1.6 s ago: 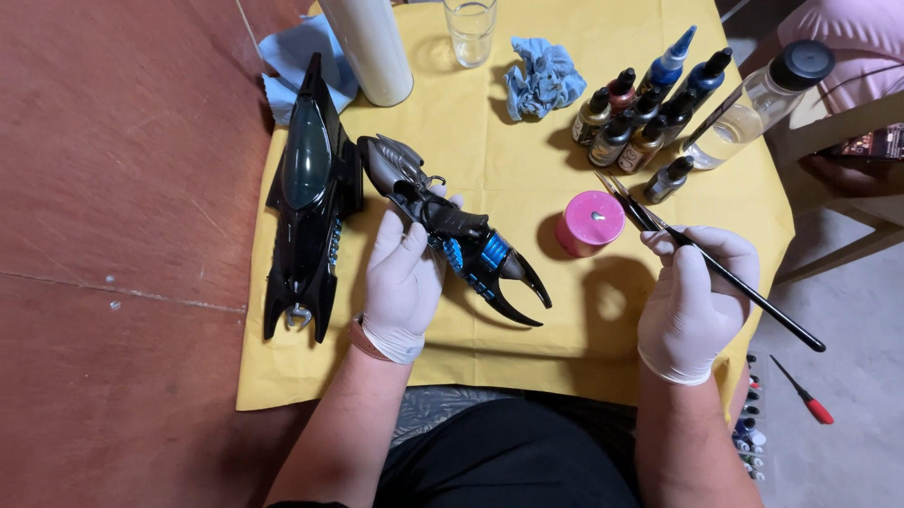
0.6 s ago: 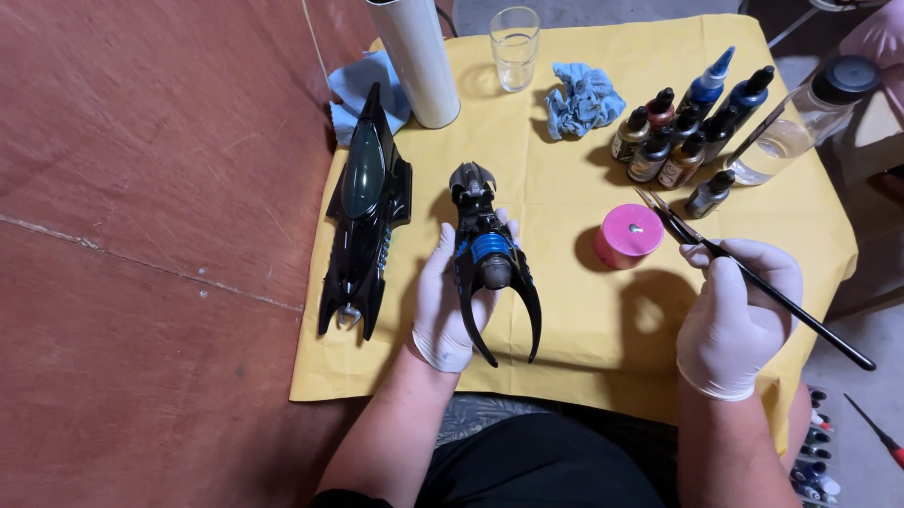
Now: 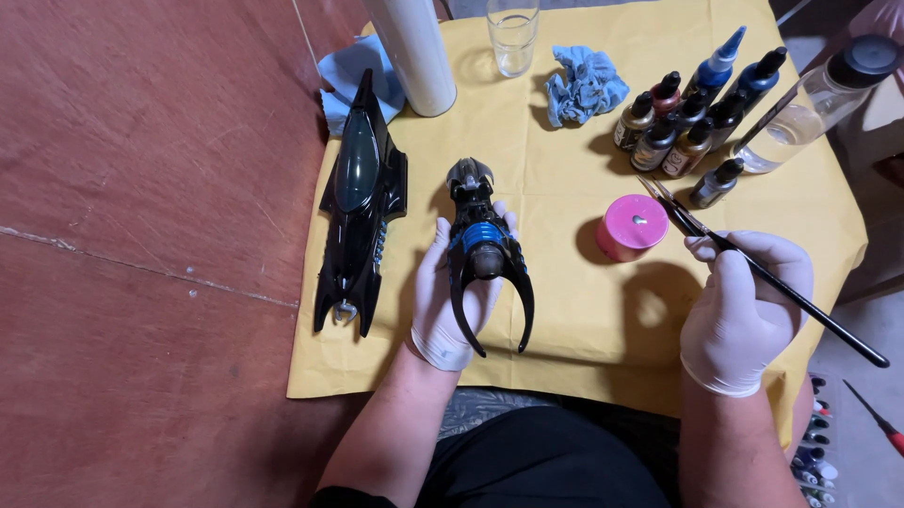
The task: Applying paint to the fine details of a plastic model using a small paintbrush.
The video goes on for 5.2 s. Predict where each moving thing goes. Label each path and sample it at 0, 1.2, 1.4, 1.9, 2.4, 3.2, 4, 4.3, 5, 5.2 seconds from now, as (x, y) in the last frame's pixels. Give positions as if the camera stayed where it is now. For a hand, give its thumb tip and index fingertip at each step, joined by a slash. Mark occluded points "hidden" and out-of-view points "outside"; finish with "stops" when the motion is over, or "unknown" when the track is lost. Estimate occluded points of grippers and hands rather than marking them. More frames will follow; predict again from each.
black, silver and blue model motorcycle with curved fins: (479, 226) (476, 221) (479, 219) (483, 214) (486, 204) (482, 177) (494, 180) (495, 180) (509, 207) (501, 224)
left hand: (444, 219)/(493, 202) (437, 217)/(486, 204) (439, 218)/(483, 203) (437, 214)/(476, 199) (441, 207)/(479, 185) (435, 186)/(466, 159) (444, 188)/(477, 158) (445, 190)/(474, 161) (466, 198)/(517, 178) (461, 213)/(510, 187)
right hand: (728, 252)/(741, 241) (725, 251)/(741, 242) (725, 250)/(740, 241) (723, 250)/(737, 241) (722, 252)/(734, 241) (722, 257)/(735, 240) (719, 258)/(732, 243) (721, 256)/(741, 247) (725, 264)/(726, 255) (722, 269)/(724, 255)

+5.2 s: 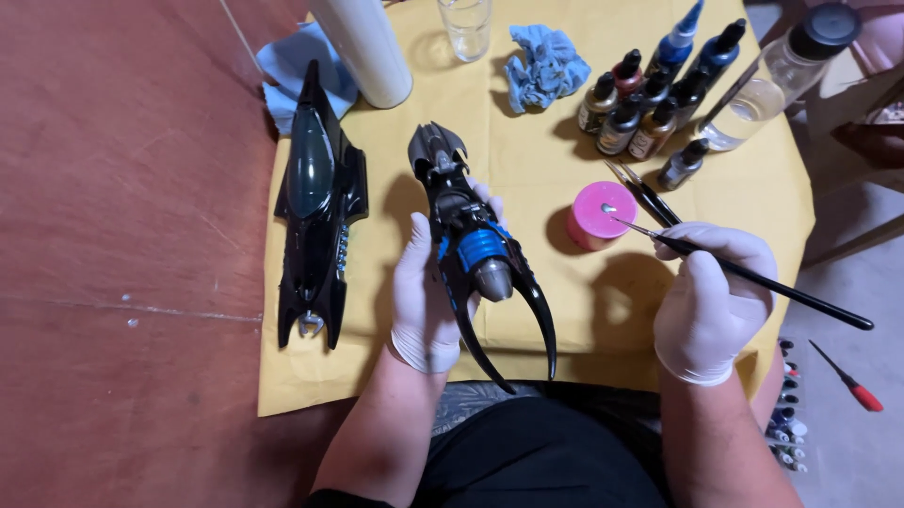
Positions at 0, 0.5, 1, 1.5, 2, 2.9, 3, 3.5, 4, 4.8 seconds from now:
black, silver and blue model motorcycle with curved fins: (463, 223) (452, 281) (343, 408) (234, 474) (227, 443) (359, 339) (368, 329) (376, 326) (368, 331) (367, 311)
long black fine-tipped paintbrush: (742, 271) (738, 266) (698, 245) (685, 228) (683, 221) (694, 222) (694, 227) (698, 237) (705, 246) (718, 257)
left hand: (419, 214)/(470, 183) (412, 288)/(448, 231) (294, 397)/(295, 367) outside/(157, 442) (205, 500)/(157, 411) (331, 371)/(318, 290) (341, 362)/(325, 284) (347, 358)/(334, 282) (342, 358)/(330, 283) (336, 340)/(334, 274)
right hand: (691, 255)/(693, 241) (691, 258)/(692, 241) (680, 242)/(664, 246) (695, 236)/(672, 227) (696, 230)/(675, 226) (690, 242)/(673, 224) (693, 244)/(677, 223) (693, 243)/(677, 226) (690, 247)/(683, 229) (689, 254)/(691, 234)

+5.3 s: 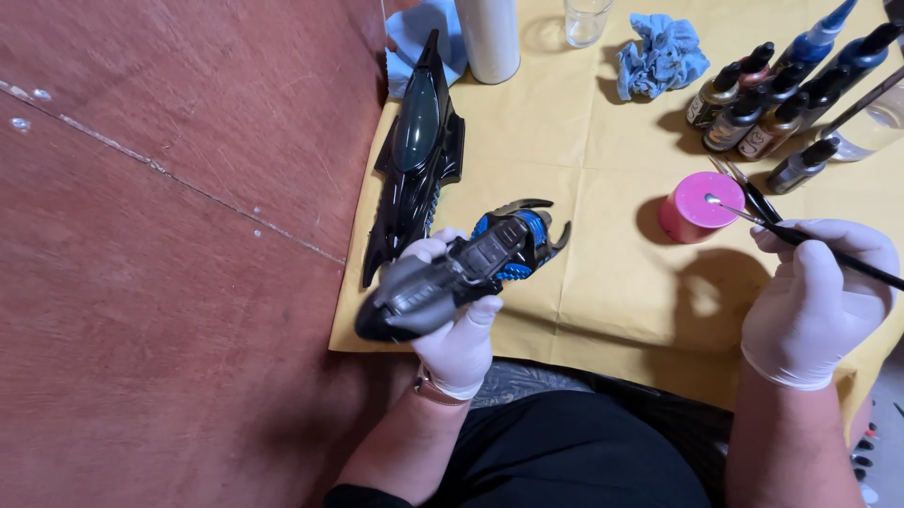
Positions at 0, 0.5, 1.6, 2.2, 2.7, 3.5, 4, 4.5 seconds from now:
black, silver and blue model motorcycle with curved fins: (472, 265) (491, 275) (535, 244) (525, 244) (507, 232) (541, 229) (541, 235) (535, 243)
long black fine-tipped paintbrush: (833, 255) (838, 257) (820, 267) (830, 272) (842, 274) (759, 213) (723, 225) (724, 242)
left hand: (493, 300)/(436, 248) (525, 309)/(447, 281) (555, 258)/(501, 255) (549, 263)/(491, 246) (528, 263)/(478, 226) (534, 255)/(517, 230) (524, 251)/(513, 234) (549, 255)/(504, 242)
right hand: (804, 250)/(811, 233) (803, 252)/(811, 230) (767, 234)/(778, 229) (784, 251)/(796, 229) (790, 261)/(799, 241) (678, 213)/(697, 201) (649, 220)/(661, 214) (645, 235)/(654, 226)

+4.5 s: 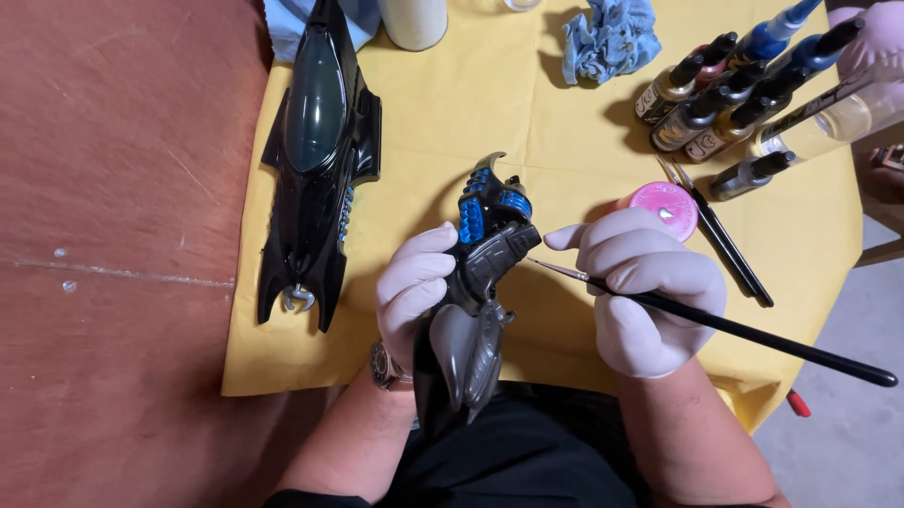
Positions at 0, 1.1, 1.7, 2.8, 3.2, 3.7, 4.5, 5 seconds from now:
long black fine-tipped paintbrush: (710, 320) (685, 336) (674, 340) stops
left hand: (491, 295)/(437, 291) (470, 300)/(451, 289) stops
right hand: (614, 299)/(624, 287) (598, 279)/(611, 278) (590, 282)/(600, 277) (583, 283)/(591, 279) stops

